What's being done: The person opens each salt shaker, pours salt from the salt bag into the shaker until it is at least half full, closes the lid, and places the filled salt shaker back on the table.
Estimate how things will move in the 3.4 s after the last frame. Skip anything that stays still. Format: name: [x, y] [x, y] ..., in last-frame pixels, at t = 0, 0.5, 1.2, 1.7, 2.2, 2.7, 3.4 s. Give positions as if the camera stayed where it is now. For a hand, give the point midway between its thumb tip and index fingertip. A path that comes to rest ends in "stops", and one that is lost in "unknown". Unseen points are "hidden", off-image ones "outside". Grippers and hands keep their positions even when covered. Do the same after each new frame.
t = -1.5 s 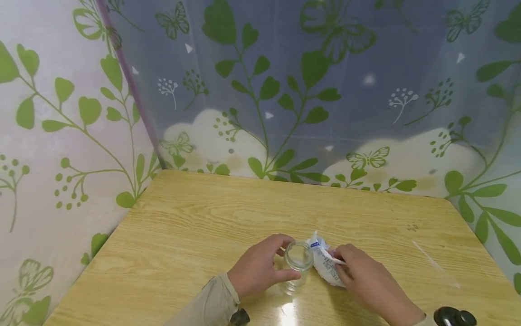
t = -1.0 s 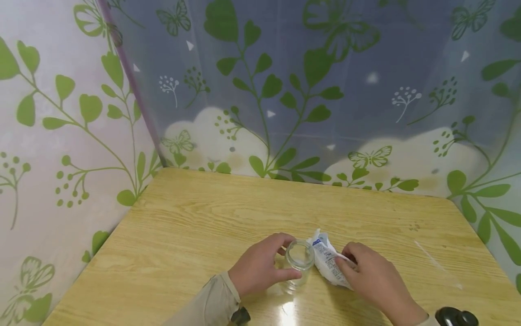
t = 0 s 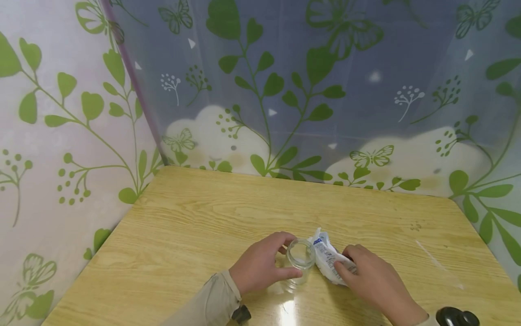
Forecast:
white and blue salt bag: [331, 260] [330, 260] [333, 260] [337, 260] [337, 244] [334, 230] [344, 227]
left hand: [298, 252] [298, 252] [299, 252] [298, 252] [299, 253] [298, 252] [309, 210]
right hand: [333, 259] [333, 260] [337, 261] [346, 256] [346, 232] [342, 213] [349, 210]

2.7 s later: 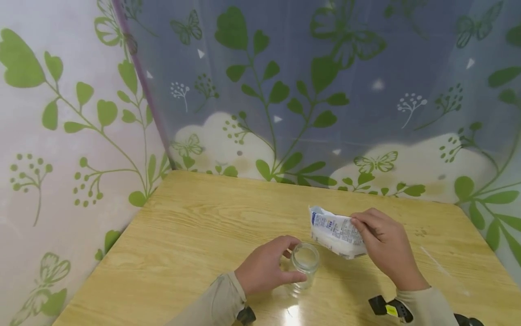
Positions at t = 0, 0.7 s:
left hand: [303, 256] [314, 214]

